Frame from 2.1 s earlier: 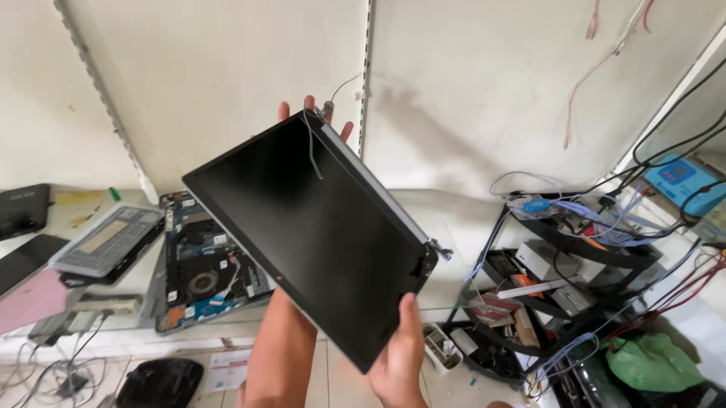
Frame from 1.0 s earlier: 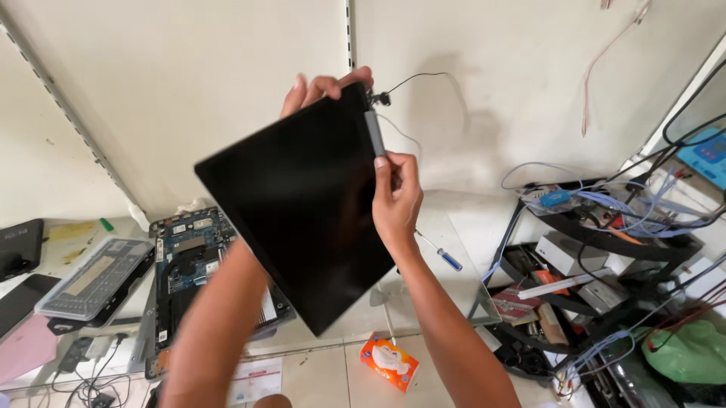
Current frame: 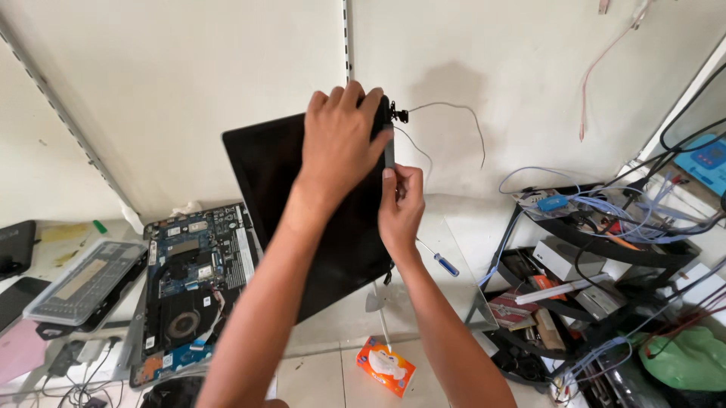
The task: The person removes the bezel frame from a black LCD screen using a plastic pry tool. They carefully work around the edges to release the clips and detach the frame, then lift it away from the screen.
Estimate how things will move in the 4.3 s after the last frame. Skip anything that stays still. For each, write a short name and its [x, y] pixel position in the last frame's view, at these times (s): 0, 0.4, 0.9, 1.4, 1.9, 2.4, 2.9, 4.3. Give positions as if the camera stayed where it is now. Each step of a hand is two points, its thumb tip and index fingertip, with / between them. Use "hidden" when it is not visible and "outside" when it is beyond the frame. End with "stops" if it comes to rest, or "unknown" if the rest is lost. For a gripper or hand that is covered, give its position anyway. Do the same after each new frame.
long gray plastic hinge cover strip: [390, 176] [392, 171] [399, 179] [397, 195] [391, 204] [400, 213] [432, 212] [411, 224]
blue-handled screwdriver: [445, 263] [445, 263] [445, 263] [445, 263] [445, 263] [445, 263] [445, 263] [429, 254]
left hand: [389, 134]/[383, 94] [402, 152]/[387, 90] [380, 148]/[385, 85] [380, 139]/[374, 85] [373, 136]/[371, 87] [366, 128]/[370, 90] [362, 121]/[376, 89] [375, 127]/[389, 94]
right hand: [393, 171]/[393, 169] [397, 180]/[396, 180] [398, 178]/[395, 177] [401, 176]/[401, 171] [397, 175]/[396, 171] [414, 173]/[403, 167] [433, 175]/[433, 174] [422, 252]/[420, 251]

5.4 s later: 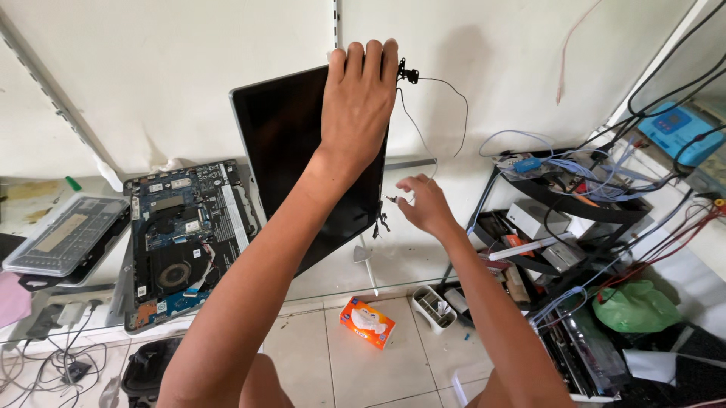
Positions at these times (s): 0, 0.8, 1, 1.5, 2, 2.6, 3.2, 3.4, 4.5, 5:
black laptop LCD screen: [299, 159] [320, 126] [374, 111] [414, 86] [422, 95] [395, 96] [403, 102] [405, 101] [391, 89] [410, 89]
small metal hinge bracket: [381, 222] [393, 218] [399, 213] [405, 208] [404, 208] [387, 215] [387, 216] [388, 217] [385, 210] [400, 207]
open laptop base with exposed motherboard: [185, 238] [185, 238] [185, 238] [185, 238] [191, 240] [174, 241] [168, 229] [166, 233] [170, 235] [165, 239]
left hand: [371, 80]/[384, 44] [401, 49]/[427, 7] [421, 96]/[456, 8] [291, 204]/[290, 193] [275, 283]/[274, 259] [230, 311]/[244, 283] [210, 282]/[220, 256] [216, 290]/[229, 269] [236, 243]/[238, 235] [251, 231]/[256, 227]
right hand: [402, 199]/[400, 188] [396, 168]/[389, 169] [418, 157]/[420, 176] [439, 155]/[431, 163] [440, 161]/[433, 169] [418, 161]/[411, 169] [421, 165]/[414, 170] [422, 165]/[415, 169] [417, 159]/[412, 160] [434, 155]/[426, 160]

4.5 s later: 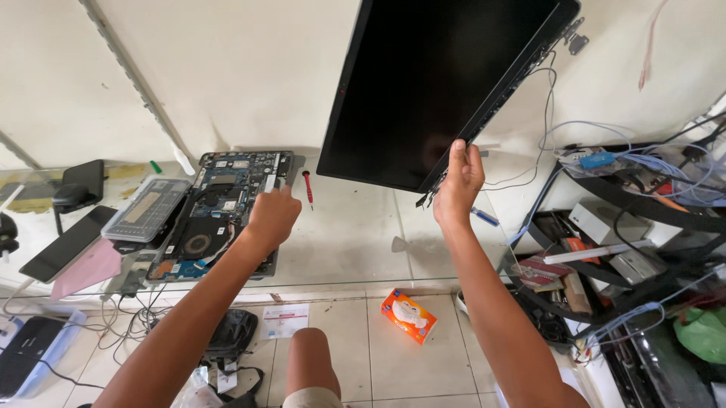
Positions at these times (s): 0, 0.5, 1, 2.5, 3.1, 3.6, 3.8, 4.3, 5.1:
black laptop LCD screen: [437, 74] [457, 74] [490, 62] [359, 142] [355, 154] [351, 152] stops
small metal hinge bracket: [425, 199] [441, 197] [458, 189] [449, 215] [468, 230] [463, 219] stops
left hand: [283, 224]/[285, 217] [297, 214]/[301, 211] [419, 194]/[415, 195] [322, 191]/[336, 193] [315, 213]/[329, 197] [313, 210]/[328, 195] stops
right hand: [462, 147]/[457, 148] [481, 143]/[472, 148] [506, 138]/[495, 145] [460, 201]/[440, 199] [481, 207]/[460, 205] [464, 222]/[464, 200] [473, 221]/[464, 200] [488, 224]/[465, 199] [477, 229]/[468, 200]

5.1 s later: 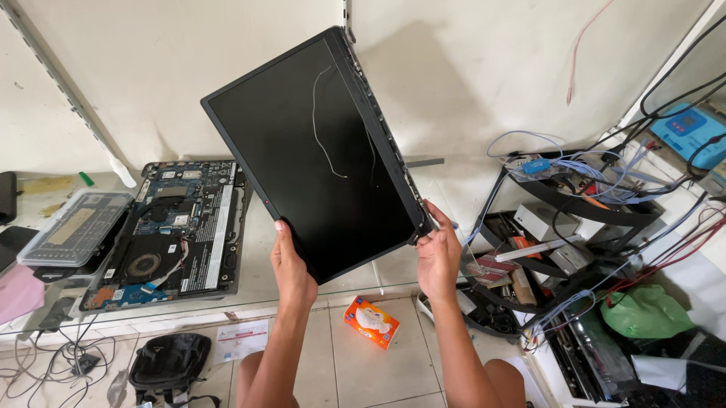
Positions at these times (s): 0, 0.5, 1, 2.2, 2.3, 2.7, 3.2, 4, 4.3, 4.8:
black laptop LCD screen: [316, 156] [312, 157] [314, 157] [309, 157] [309, 158] [306, 161] [301, 164] [302, 164] stops
small metal hinge bracket: [430, 220] [425, 222] [427, 221] [424, 215] [423, 215] [418, 208] [412, 202] stops
left hand: [281, 216]/[295, 204] [278, 215]/[293, 203] [280, 217]/[295, 203] [276, 219]/[294, 206] [277, 218]/[294, 206] [277, 218]/[292, 206] [279, 226]/[286, 212] [282, 230]/[289, 217] stops
right hand: [445, 231]/[434, 204] [424, 226]/[428, 213] [431, 221]/[431, 227] [428, 215]/[429, 212] [424, 217]/[426, 210] [420, 210]/[418, 209] [417, 203]/[414, 202] stops

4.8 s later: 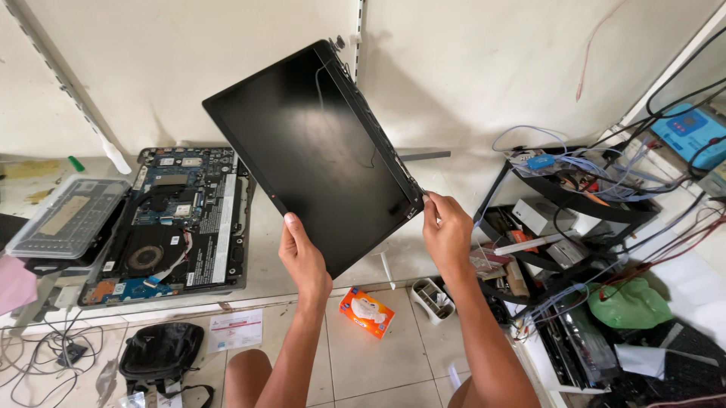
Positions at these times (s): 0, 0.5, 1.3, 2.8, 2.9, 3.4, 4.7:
black laptop LCD screen: [316, 158] [311, 154] [304, 155] [324, 166] [323, 164] [339, 168] [336, 191]
left hand: [291, 224]/[300, 212] [289, 221]/[290, 206] [285, 223]/[286, 209] [289, 215]/[299, 205] [289, 215]/[299, 205] [294, 205]/[309, 202] [273, 208]/[286, 210]

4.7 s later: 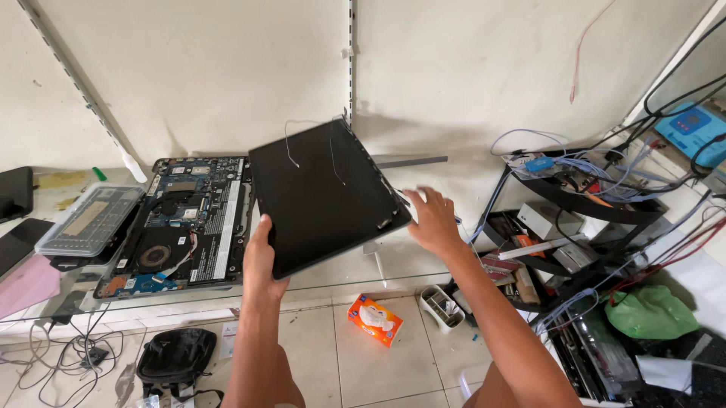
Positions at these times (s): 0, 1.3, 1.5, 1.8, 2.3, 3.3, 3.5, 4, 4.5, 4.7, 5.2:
black laptop LCD screen: [326, 195] [330, 229] [331, 233] [332, 232] [335, 228] [358, 223] stops
blue-handled screwdriver: [457, 219] [435, 214] [434, 210] [438, 207] [437, 211] [436, 212] [436, 211] [441, 229] stops
open laptop base with exposed motherboard: [184, 224] [184, 224] [184, 224] [184, 224] [184, 224] [184, 224] [184, 224] [184, 224] [184, 224] [181, 221] [171, 208]
left hand: [267, 210]/[281, 214] [283, 240]/[278, 244] [284, 243]/[277, 251] [291, 242]/[285, 245] [309, 235]/[279, 235] [314, 239]/[305, 245] [311, 243]/[301, 246] [228, 274]/[215, 260] [171, 298]/[159, 274] [164, 288]/[156, 274] [152, 261]/[147, 249]
right hand: [409, 220]/[401, 195] [421, 219]/[423, 208] [430, 212]/[432, 214] [436, 209]/[439, 212] [434, 213]/[438, 215] [433, 212]/[440, 214] [430, 211]/[438, 210] [308, 235]/[303, 225] [233, 243]/[242, 245] [230, 235]/[233, 239] [222, 221]/[236, 225]

